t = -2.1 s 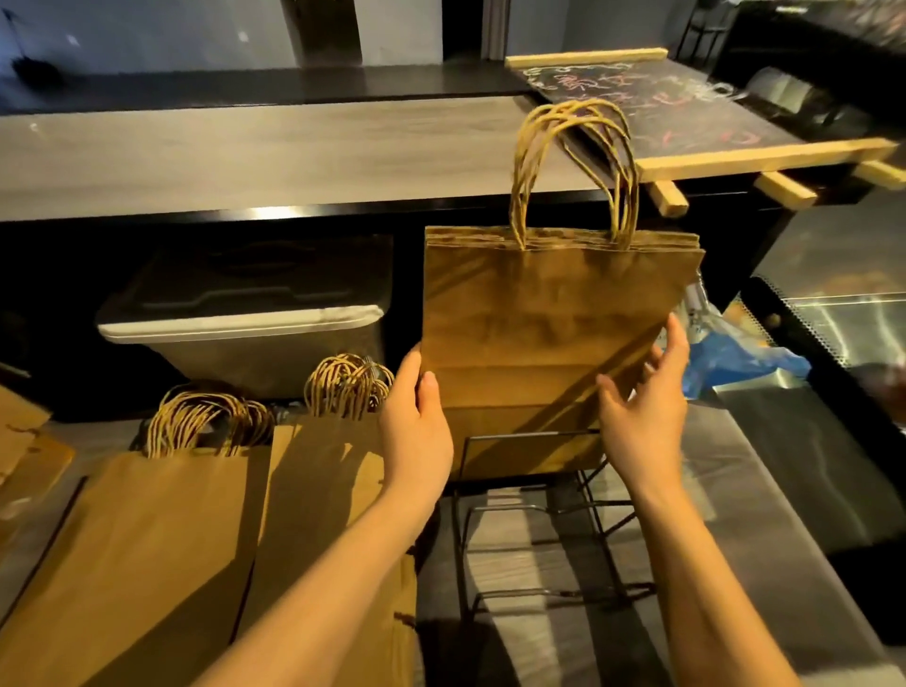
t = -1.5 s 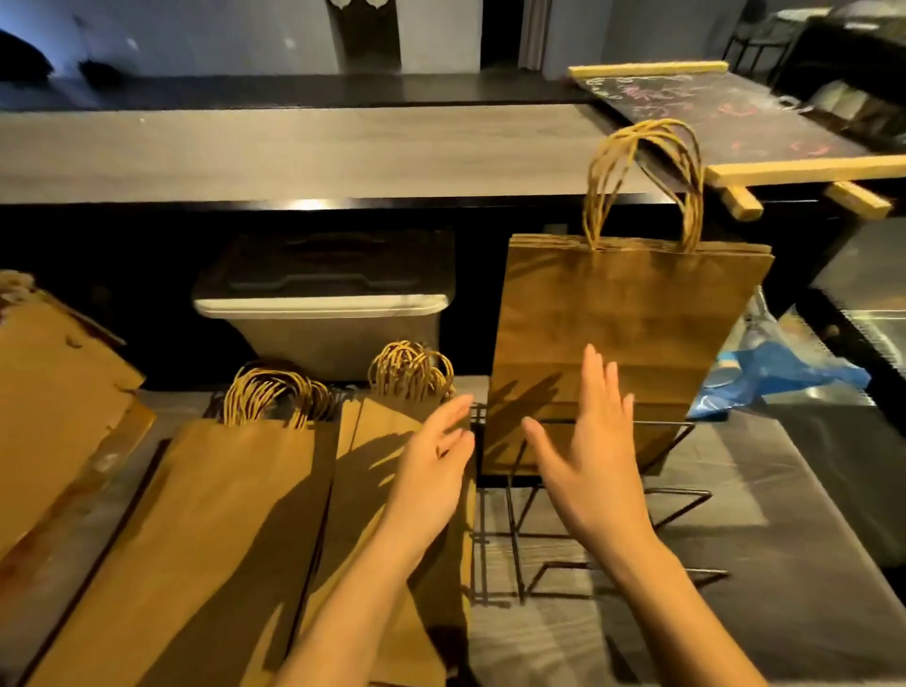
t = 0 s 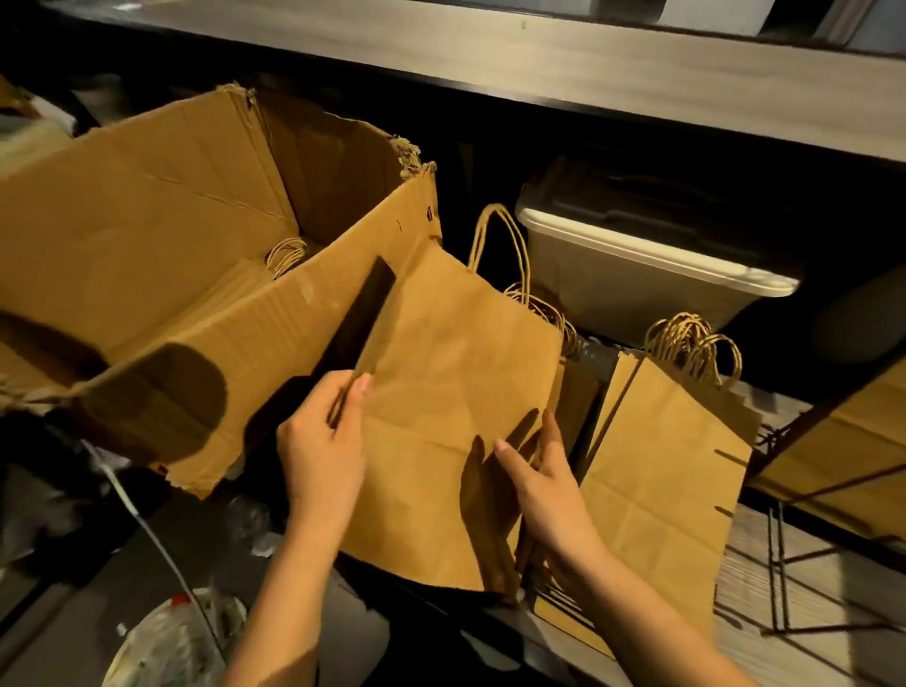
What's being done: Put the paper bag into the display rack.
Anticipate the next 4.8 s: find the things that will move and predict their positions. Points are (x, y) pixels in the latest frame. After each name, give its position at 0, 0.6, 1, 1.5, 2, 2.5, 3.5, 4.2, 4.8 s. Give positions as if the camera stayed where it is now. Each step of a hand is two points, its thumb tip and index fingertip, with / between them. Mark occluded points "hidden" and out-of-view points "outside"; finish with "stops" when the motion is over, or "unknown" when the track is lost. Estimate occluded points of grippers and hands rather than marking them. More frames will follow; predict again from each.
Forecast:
brown paper bag: (446, 411) (683, 352) outside outside outside outside (841, 464) stops
brown paper bag: hidden (484, 417) (484, 417) (484, 417) (484, 417) (484, 417) (484, 417) (484, 433) (416, 432)
left hand: (360, 376)/(373, 382) (533, 324)/(562, 330) outside outside outside (873, 432)/(875, 354) (398, 459)/(396, 427) (427, 411)/(414, 384) (250, 442)/(239, 414)
right hand: (492, 433)/(536, 397) (809, 386)/(800, 360) outside outside outside outside (446, 515)/(467, 451) (467, 494)/(478, 438) (539, 422)/(511, 413)

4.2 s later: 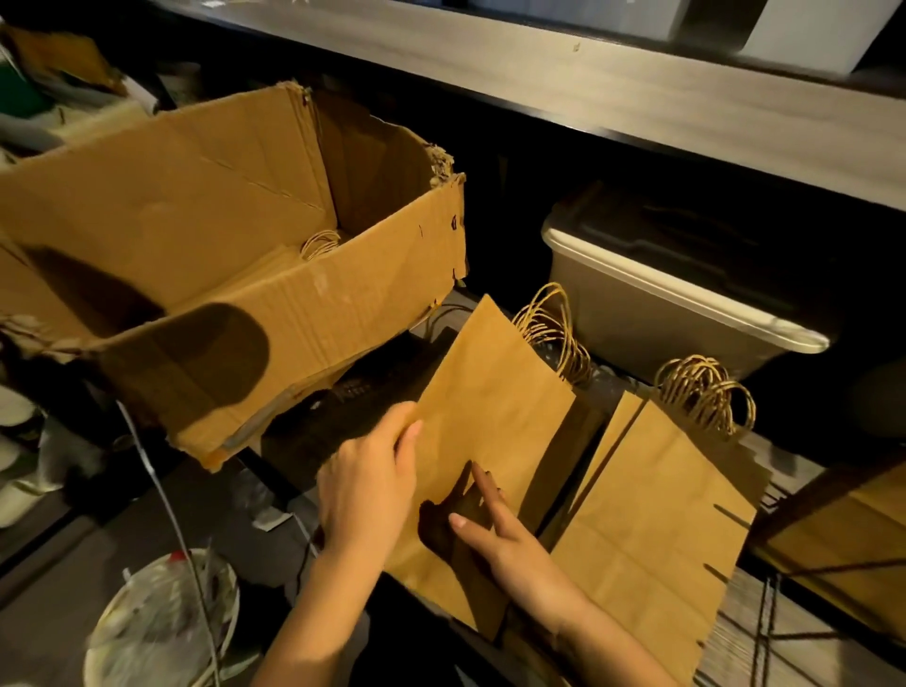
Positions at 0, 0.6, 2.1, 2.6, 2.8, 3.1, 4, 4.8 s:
brown paper bag: (474, 446) (400, 434) outside outside stops
brown paper bag: hidden hidden (477, 448) (477, 448) (477, 448) (477, 448) (461, 474) (559, 463)
left hand: (415, 415)/(409, 387) (235, 418)/(231, 390) outside (898, 481)/outside (667, 458)/(679, 414) (426, 459)/(424, 428) (402, 400)/(403, 418) (398, 408)/(413, 401)
right hand: (443, 503)/(467, 450) (517, 444)/(493, 430) outside outside (782, 520)/(899, 456) (531, 518)/(570, 426) (447, 515)/(473, 439) (632, 491)/(655, 433)

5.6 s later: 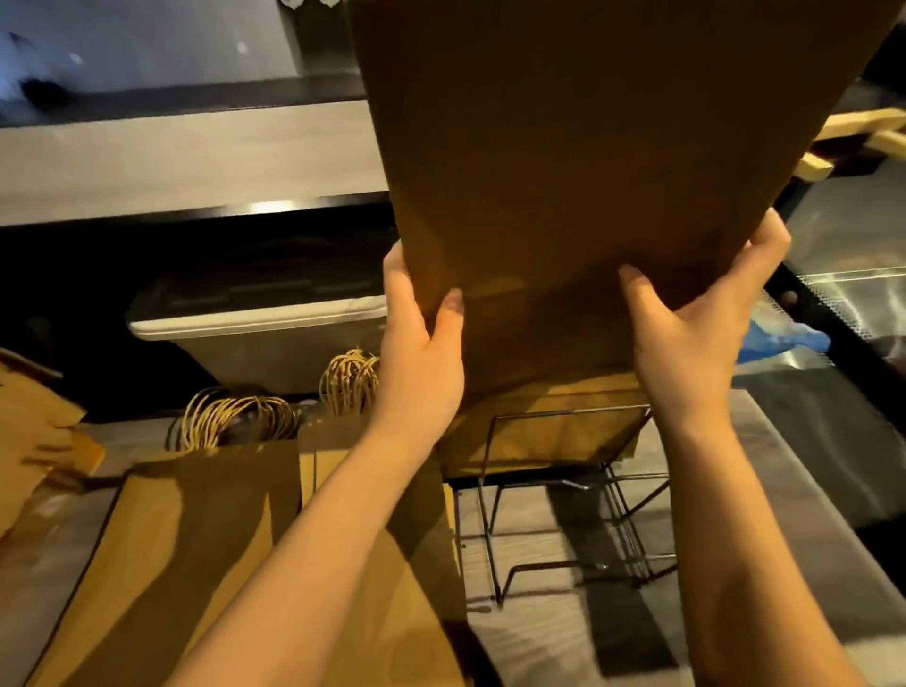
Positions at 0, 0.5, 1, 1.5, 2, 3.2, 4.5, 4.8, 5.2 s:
brown paper bag: (580, 170) (562, 347) (570, 347) (530, 416) (530, 416) (530, 416) (530, 416) (530, 416) hidden
brown paper bag: (177, 559) (177, 559) (177, 559) (177, 559) (177, 559) (183, 593) (508, 155) (628, 208) (562, 354)
left hand: (457, 281)/(428, 217) (478, 356)/(442, 294) (489, 394)/(450, 338) (286, 495)/(268, 452) (87, 627)/(80, 588) (90, 670)/(112, 647) (349, 278)/(347, 236) (468, 256)/(453, 192) (470, 321)/(441, 258)
right hand: (632, 264)/(728, 205) (600, 370)/(697, 294) (542, 389)/(624, 326) (312, 486)/(344, 392) (165, 633)/(231, 542) (172, 633)/(181, 599) (615, 304)/(693, 230) (635, 307)/(745, 248) (586, 347)/(711, 277)

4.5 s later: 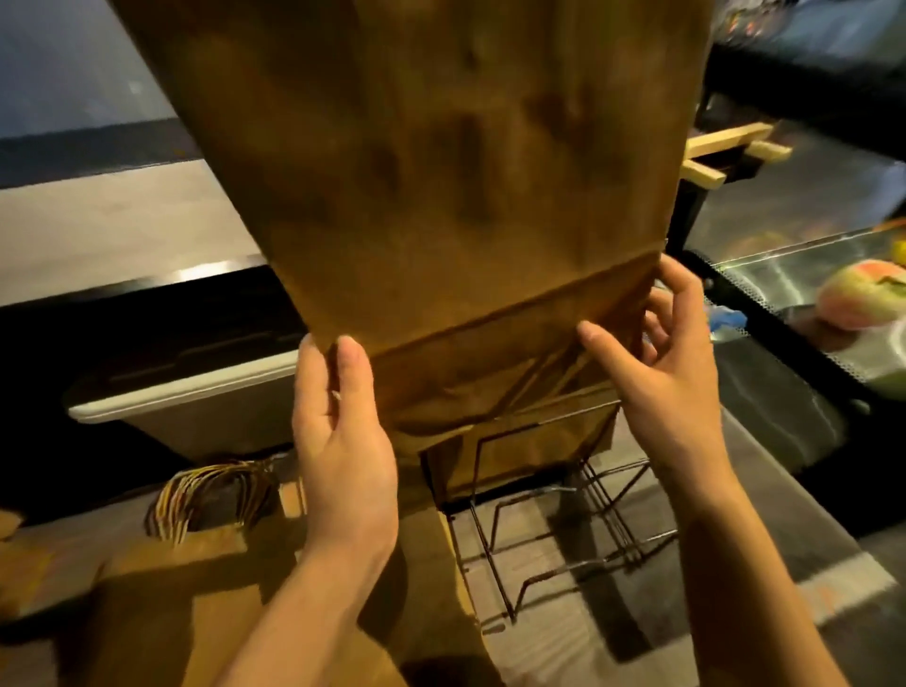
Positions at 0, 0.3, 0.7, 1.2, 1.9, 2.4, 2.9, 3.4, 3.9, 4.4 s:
brown paper bag: (467, 198) (575, 232) (534, 369) (530, 363) (452, 454) stops
brown paper bag: (177, 616) (177, 616) (177, 616) (177, 616) (177, 616) (177, 616) outside outside (238, 514) (539, 210)
left hand: (337, 336)/(327, 294) (445, 297)/(422, 239) (447, 352)/(410, 296) (465, 399)/(427, 343) (141, 684)/(120, 656) outside outside outside (95, 602)/(120, 539) (442, 289)/(404, 222)
right hand: (582, 321)/(637, 248) (594, 317)/(676, 253) (554, 358)/(651, 281) (523, 381)/(613, 305) outside/(198, 556) outside/(220, 656) outside/(242, 645) outside/(166, 644) (399, 434)/(379, 414) (635, 227)/(707, 180)

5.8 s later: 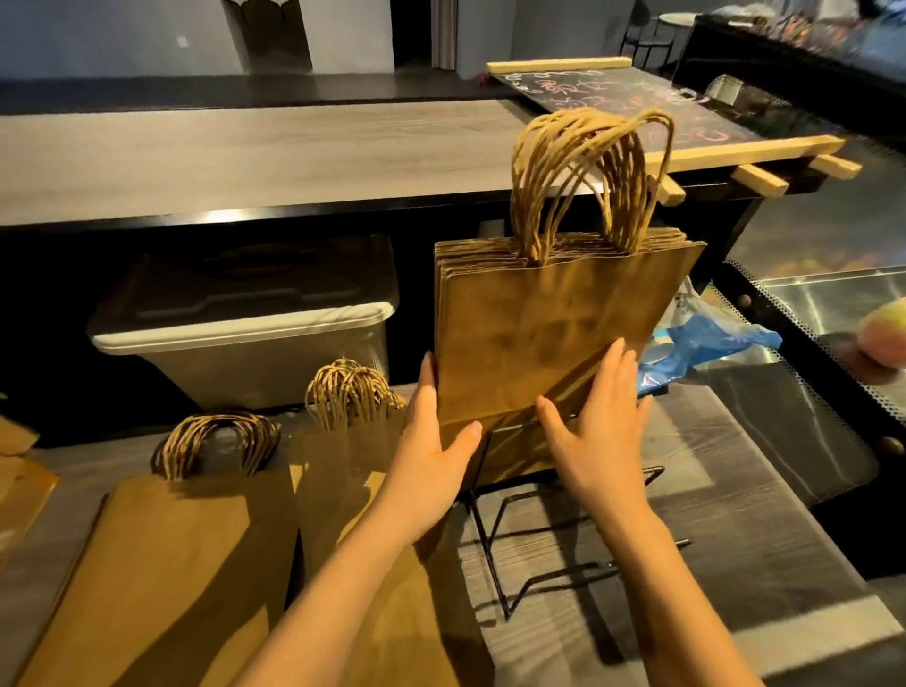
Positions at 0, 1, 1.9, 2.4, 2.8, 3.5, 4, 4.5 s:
brown paper bag: (552, 361) (476, 407) (476, 407) (476, 407) (476, 407) (476, 407) hidden hidden
brown paper bag: (170, 581) (170, 581) (181, 645) (203, 633) (306, 436) (563, 260) (551, 362) (565, 369)
left hand: (480, 415)/(434, 345) (72, 670)/(34, 628) outside outside (140, 560)/(99, 536) (457, 286)/(425, 217) (465, 391)/(424, 352) (390, 447)/(367, 399)
right hand: (540, 391)/(624, 333) (136, 673)/(196, 554) (125, 681)/(137, 614) (171, 664)/(144, 596) (408, 475)/(395, 408) (636, 319)/(691, 260) (594, 390)/(659, 334) (452, 423)/(538, 349)

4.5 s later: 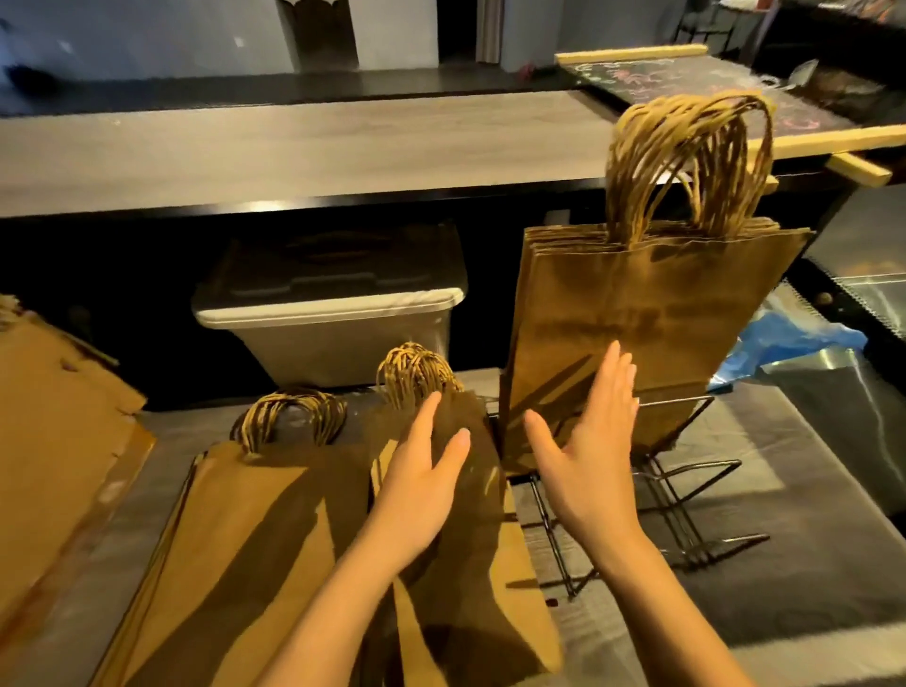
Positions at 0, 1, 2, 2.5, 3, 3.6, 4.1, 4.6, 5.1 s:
brown paper bag: (248, 567) (248, 567) (143, 681) (317, 416) (609, 183) (703, 249) (636, 345) (662, 339) (662, 339)
left hand: (465, 424)/(440, 379) (121, 664)/(97, 662) outside (129, 510)/(141, 472) (458, 252)/(495, 232) (572, 295)/(589, 272) (533, 374)/(503, 324) (409, 447)/(387, 397) (153, 666)/(134, 632)
right hand: (525, 404)/(615, 335) outside/(299, 585) (302, 566)/(305, 561) (479, 404)/(463, 384) (742, 234)/(746, 201) (773, 282)/(782, 264) (682, 361)/(724, 313) (463, 475)/(506, 371) (273, 661)/(301, 527)

